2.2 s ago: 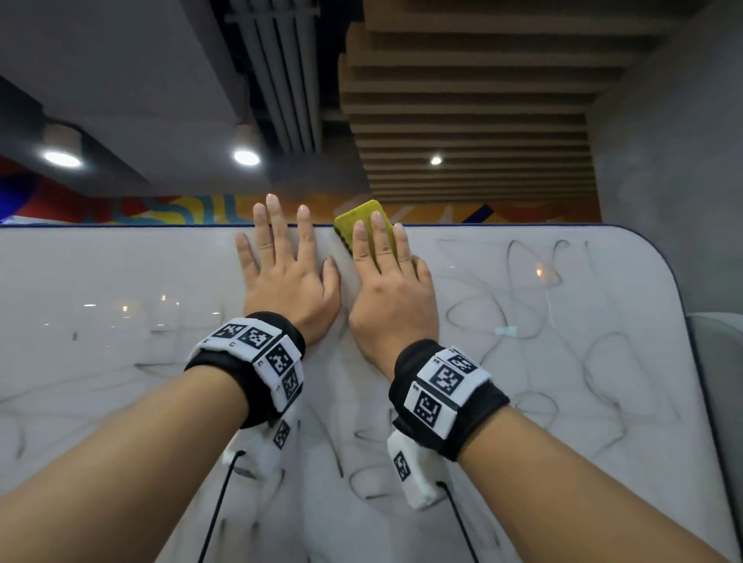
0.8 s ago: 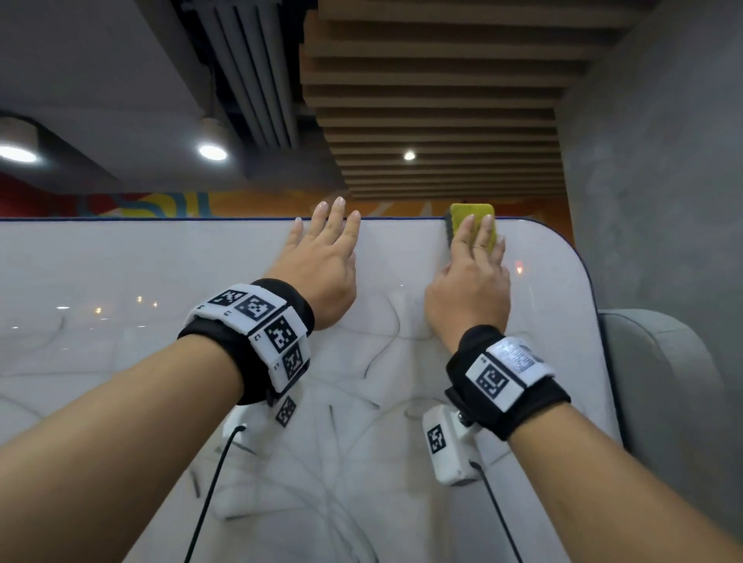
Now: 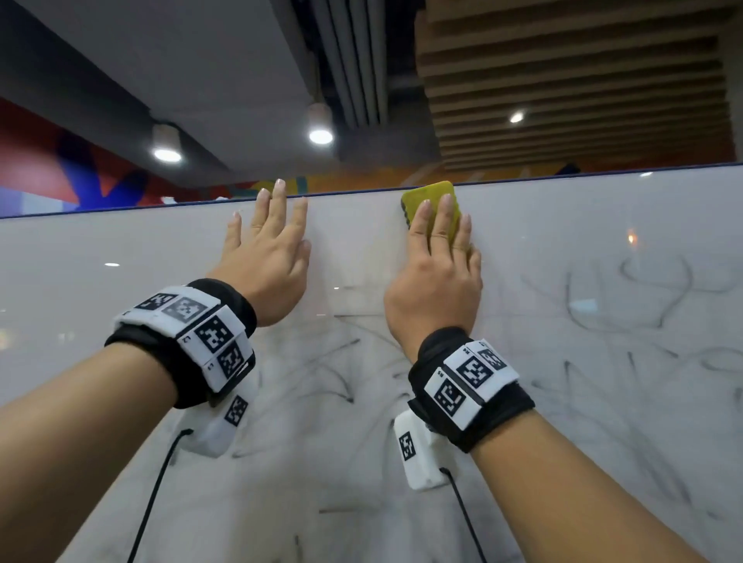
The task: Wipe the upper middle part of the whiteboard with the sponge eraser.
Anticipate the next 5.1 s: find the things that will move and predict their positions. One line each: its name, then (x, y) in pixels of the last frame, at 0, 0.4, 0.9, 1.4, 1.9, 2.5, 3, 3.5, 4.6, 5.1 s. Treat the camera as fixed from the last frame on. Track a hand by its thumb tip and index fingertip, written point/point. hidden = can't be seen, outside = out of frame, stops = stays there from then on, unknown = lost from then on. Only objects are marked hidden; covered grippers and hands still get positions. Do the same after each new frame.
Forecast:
yellow and gray sponge eraser: (438, 224) (334, 256) (351, 229) (188, 300) (197, 311) (168, 341) (164, 365) (163, 374) (202, 415) (159, 449)
left hand: (302, 238)/(301, 194) (226, 268)/(234, 221) (188, 276)/(201, 231) (112, 316)/(116, 266) (116, 318)/(111, 269) (120, 325)/(111, 275) (117, 332)/(110, 284) (117, 340)/(107, 292) (96, 384)/(94, 335) (62, 467)/(61, 417)
right hand: (411, 269)/(429, 204) (308, 289)/(316, 230) (335, 274)/(339, 216) (183, 346)/(175, 285) (201, 360)/(185, 298) (171, 394)/(154, 329) (169, 426)/(148, 353) (169, 438)/(149, 362) (192, 469)/(188, 403) (154, 514)/(148, 435)

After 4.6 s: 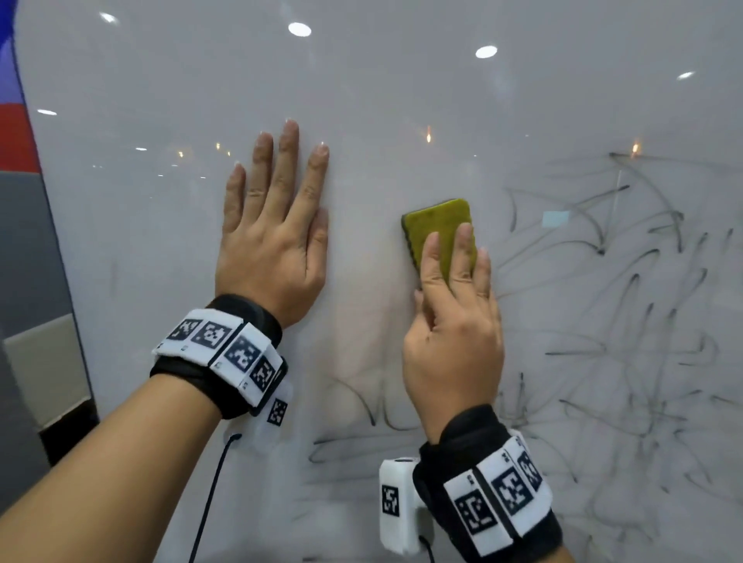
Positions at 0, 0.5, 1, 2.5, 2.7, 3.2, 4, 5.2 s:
yellow and gray sponge eraser: (446, 255) (399, 287) (366, 321) (331, 418) (321, 440) (310, 494) outside outside
left hand: (315, 210)/(311, 145) (274, 303)/(265, 249) (268, 311)/(263, 255) (249, 442)/(240, 385) (245, 458)/(242, 407) (239, 521)/(247, 454) outside outside
right hand: (426, 310)/(436, 240) (401, 348)/(387, 273) (372, 384)/(351, 314) (359, 449)/(321, 401) (348, 463)/(309, 423) (330, 511)/(291, 485) outside outside

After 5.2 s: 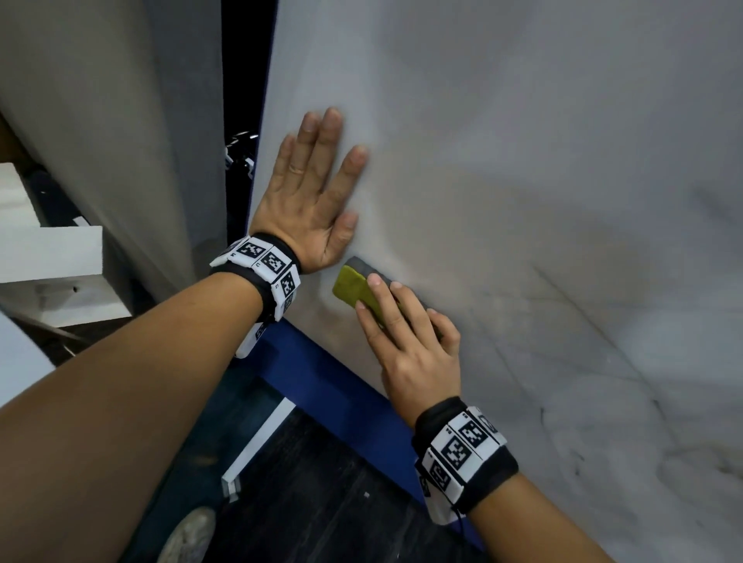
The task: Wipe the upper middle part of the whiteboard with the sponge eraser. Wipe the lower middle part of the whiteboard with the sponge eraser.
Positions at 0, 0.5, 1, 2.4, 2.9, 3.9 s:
yellow and gray sponge eraser: (381, 302) (692, 120) hidden hidden hidden hidden
left hand: (354, 205)/(357, 137) (400, 168)/(402, 78) unknown
right hand: (397, 320)/(362, 296) outside/(642, 112) unknown

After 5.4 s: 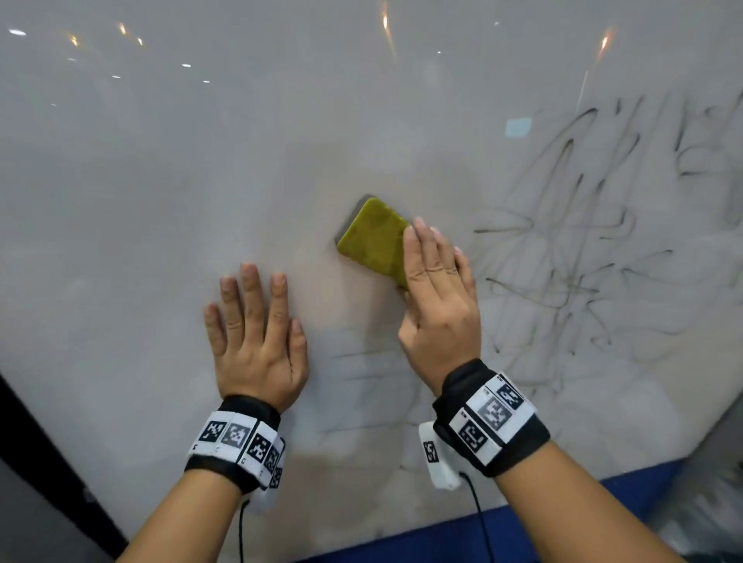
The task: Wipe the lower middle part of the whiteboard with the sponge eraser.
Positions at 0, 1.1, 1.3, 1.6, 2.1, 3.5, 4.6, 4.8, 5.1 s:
yellow and gray sponge eraser: (392, 246) (318, 450) (329, 481) (326, 423) (402, 437) (415, 388) (442, 300) (432, 340) (426, 389)
left hand: (291, 318)/(271, 272) (249, 454)/(255, 405) (244, 462)/(252, 414) (259, 461)/(253, 415) (259, 459)/(251, 419) (335, 389)/(296, 350) (366, 254)/(346, 204) (365, 307)/(344, 264) (366, 334)/(347, 294)
right hand: (425, 291)/(419, 231) (342, 455)/(313, 442) (344, 489)/(322, 482) (341, 429)/(318, 421) (422, 443)/(394, 441) (434, 393)/(409, 388) (467, 327)/(439, 297) (452, 359)/(429, 337) (447, 404)/(426, 386)

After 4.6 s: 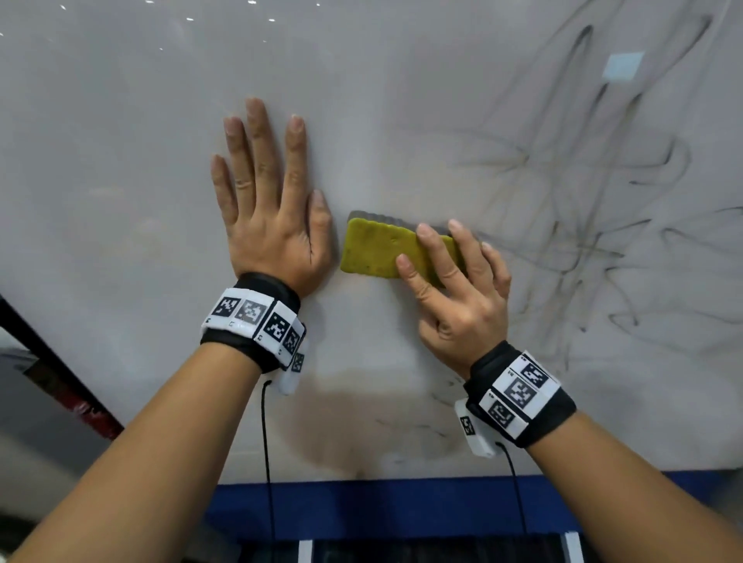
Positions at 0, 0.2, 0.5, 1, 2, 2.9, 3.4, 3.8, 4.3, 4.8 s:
yellow and gray sponge eraser: (409, 250) (400, 296) (397, 348) (398, 380) (405, 466) (349, 458) (393, 463) (438, 457) (435, 435) (434, 408)
left hand: (311, 188)/(286, 124) (319, 251)/(294, 199) (326, 281)/(304, 235) (330, 301)/(301, 257) (352, 347)/(326, 305) (354, 349)/(329, 307) (357, 352)/(335, 309) (361, 352)/(341, 311) stops
right hand: (438, 285)/(402, 245) (423, 319)/(394, 291) (419, 366)/(395, 344) (379, 405)/(404, 389) (381, 456)/(384, 465) (325, 454)/(327, 458) (375, 456)/(372, 460) (417, 450)/(444, 464) (417, 430)/(457, 449) (413, 405)/(461, 424)

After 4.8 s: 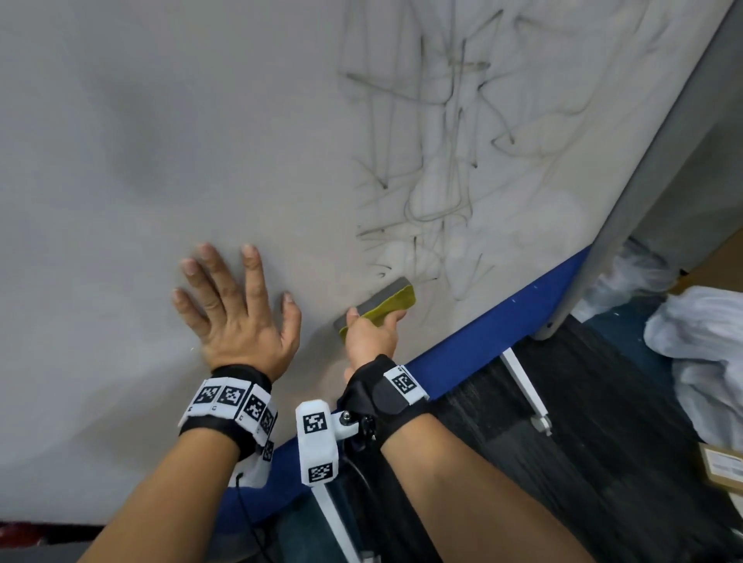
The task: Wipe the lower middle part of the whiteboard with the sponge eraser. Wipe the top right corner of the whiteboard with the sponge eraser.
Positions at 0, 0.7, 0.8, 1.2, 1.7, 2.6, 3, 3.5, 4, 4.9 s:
yellow and gray sponge eraser: (376, 308) (396, 263) (398, 268) (389, 206) (336, 129) outside outside outside (189, 22) outside
left hand: (282, 289)/(234, 241) (243, 177)/(185, 99) (245, 175)/(189, 98) (246, 180)/(192, 101) (225, 177)/(180, 85) outside unknown
right hand: (356, 314)/(405, 309) (374, 257)/(419, 267) (379, 261)/(420, 272) (358, 206)/(422, 209) (321, 185)/(357, 103) outside outside (326, 29)/outside (298, 77)/(177, 10) outside

